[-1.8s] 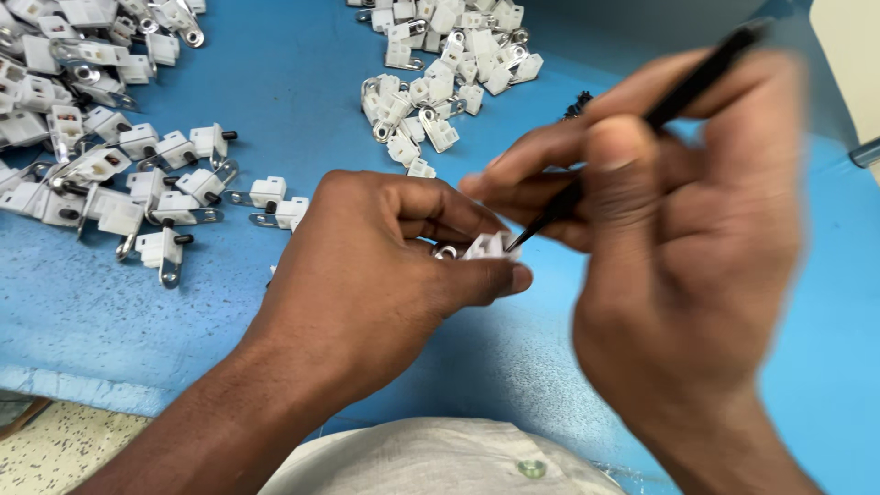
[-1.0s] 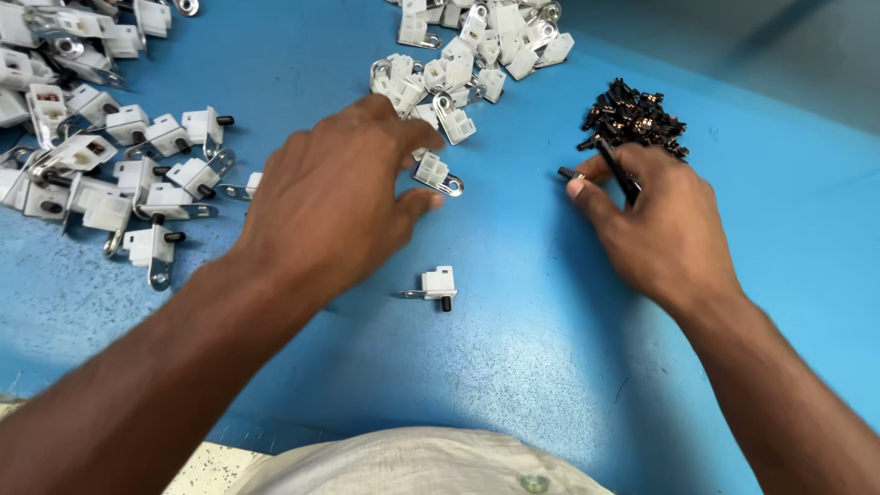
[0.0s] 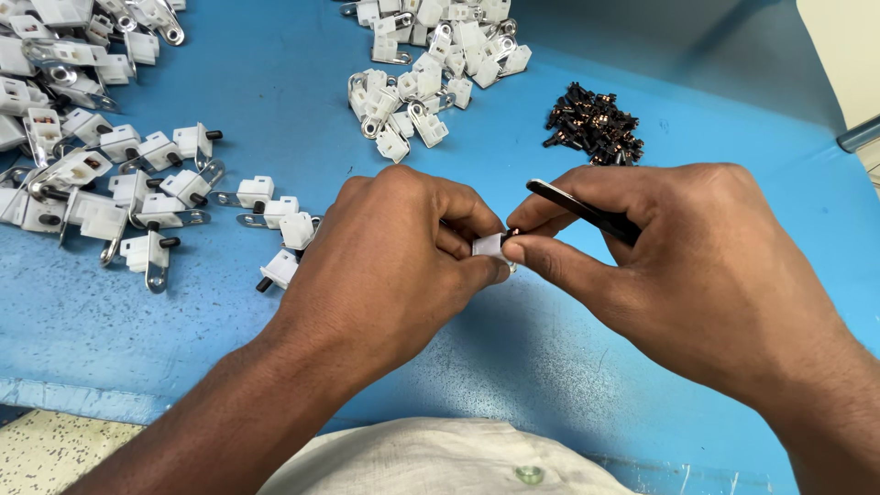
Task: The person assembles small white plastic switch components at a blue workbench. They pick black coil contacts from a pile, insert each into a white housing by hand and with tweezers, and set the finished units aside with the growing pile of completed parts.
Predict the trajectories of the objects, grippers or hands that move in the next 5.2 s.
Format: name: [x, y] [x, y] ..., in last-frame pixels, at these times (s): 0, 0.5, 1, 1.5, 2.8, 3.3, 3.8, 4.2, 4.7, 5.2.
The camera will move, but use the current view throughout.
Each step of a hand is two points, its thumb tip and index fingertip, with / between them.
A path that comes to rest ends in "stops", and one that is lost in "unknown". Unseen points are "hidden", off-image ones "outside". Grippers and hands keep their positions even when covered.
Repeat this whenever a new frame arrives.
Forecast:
black tweezers: [588, 213] [633, 198] [678, 98] [671, 89] [599, 244] [586, 254] [637, 211] [610, 211] [715, 93] [630, 133]
white switch housing with metal tab: [490, 247] [505, 220] [526, 204] [524, 202] [322, 259] stops
white switch housing with metal tab: [392, 143] [392, 143] hidden hidden [396, 144] [414, 185] [486, 225] [489, 222] [507, 220] [504, 231]
black coil contact: [510, 235] [504, 212] [526, 196] [529, 194] hidden hidden hidden hidden hidden hidden
black coil contact: hidden hidden hidden hidden [520, 249] [524, 254] [525, 209] [515, 213] [522, 219] hidden
left hand: [499, 275]/[494, 252] [539, 238]/[522, 224] [561, 226]/[542, 210] [546, 223]/[526, 201] [397, 170]/[398, 144] [431, 215]/[413, 192] [498, 247]/[490, 227] [500, 252]/[486, 242] [531, 247]/[520, 229] [529, 251]/[515, 228]
right hand: [524, 256]/[534, 225] [562, 204]/[556, 179] [752, 26]/[718, 34] [688, 29]/[658, 38] [529, 260]/[530, 254] [532, 270]/[539, 254] [553, 228]/[552, 195] [535, 230]/[530, 186] [767, 53]/[751, 59] [643, 123]/[654, 133]

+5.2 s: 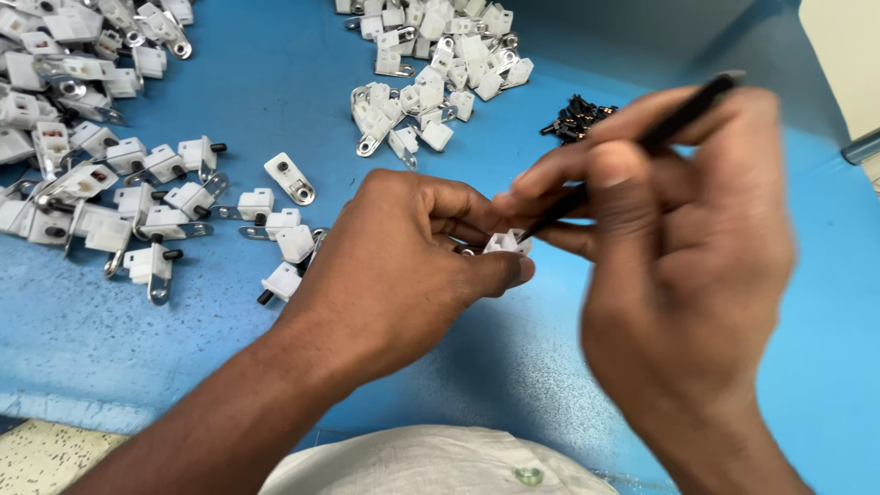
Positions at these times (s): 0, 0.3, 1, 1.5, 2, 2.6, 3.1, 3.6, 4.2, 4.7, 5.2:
black tweezers: [630, 154] [633, 195] [614, 278] stops
white switch housing with metal tab: [423, 285] [423, 285] [381, 271] [284, 253] hidden hidden hidden hidden hidden hidden hidden
white switch housing with metal tab: [505, 246] [412, 206] [351, 205] [299, 192] hidden hidden hidden hidden hidden hidden hidden
handful of assembled white switches: hidden hidden [306, 261] [271, 224] [263, 203] [264, 191] [329, 197] [371, 196] outside hidden hidden
left hand: [530, 266]/[516, 241] [433, 220]/[413, 202] [339, 239]/[340, 189] [283, 287]/[251, 184] [277, 288]/[194, 132] [220, 237]/[270, 146] [259, 223]/[301, 169] [346, 128]/[375, 154] outside unknown
right hand: [643, 143]/[654, 152] [622, 207]/[601, 217] [356, 313]/[390, 179] [298, 289]/[300, 150] [287, 275]/[262, 136] [237, 290]/[317, 160] [269, 259]/[346, 174] [328, 173]/[358, 173] outside [253, 239]/[289, 225] [150, 318]/[261, 156]

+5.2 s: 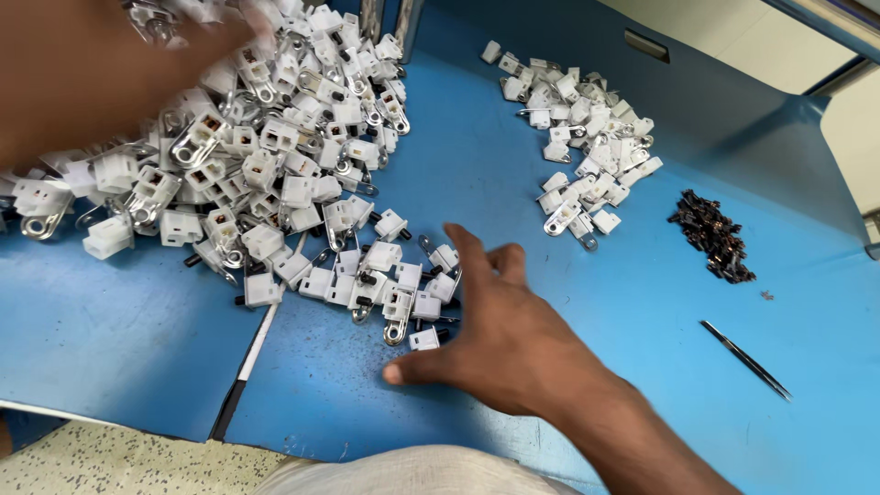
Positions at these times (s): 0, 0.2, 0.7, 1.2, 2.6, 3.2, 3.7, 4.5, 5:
handful of assembled white switches: [388, 285] [377, 282] [401, 287] [437, 268] hidden hidden hidden hidden hidden
white switch housing with metal tab: [561, 217] [561, 217] [561, 217] [561, 217] [561, 217] [561, 217] [551, 198] [575, 320] [603, 328]
left hand: [261, 101]/outside [337, 318]/[374, 223] [351, 316]/[378, 243] [403, 307]/[408, 234] [132, 29]/outside [362, 153]/[318, 72] [563, 207]/[559, 184] [590, 329]/[583, 309] [613, 345]/[612, 322]
right hand: [399, 379]/[462, 231] [392, 340]/[423, 222] [396, 331]/[412, 253] [421, 281]/[431, 235] outside [720, 336]/[736, 311] [695, 339]/[687, 331] [738, 283]/[728, 267] [683, 271]/[685, 254]

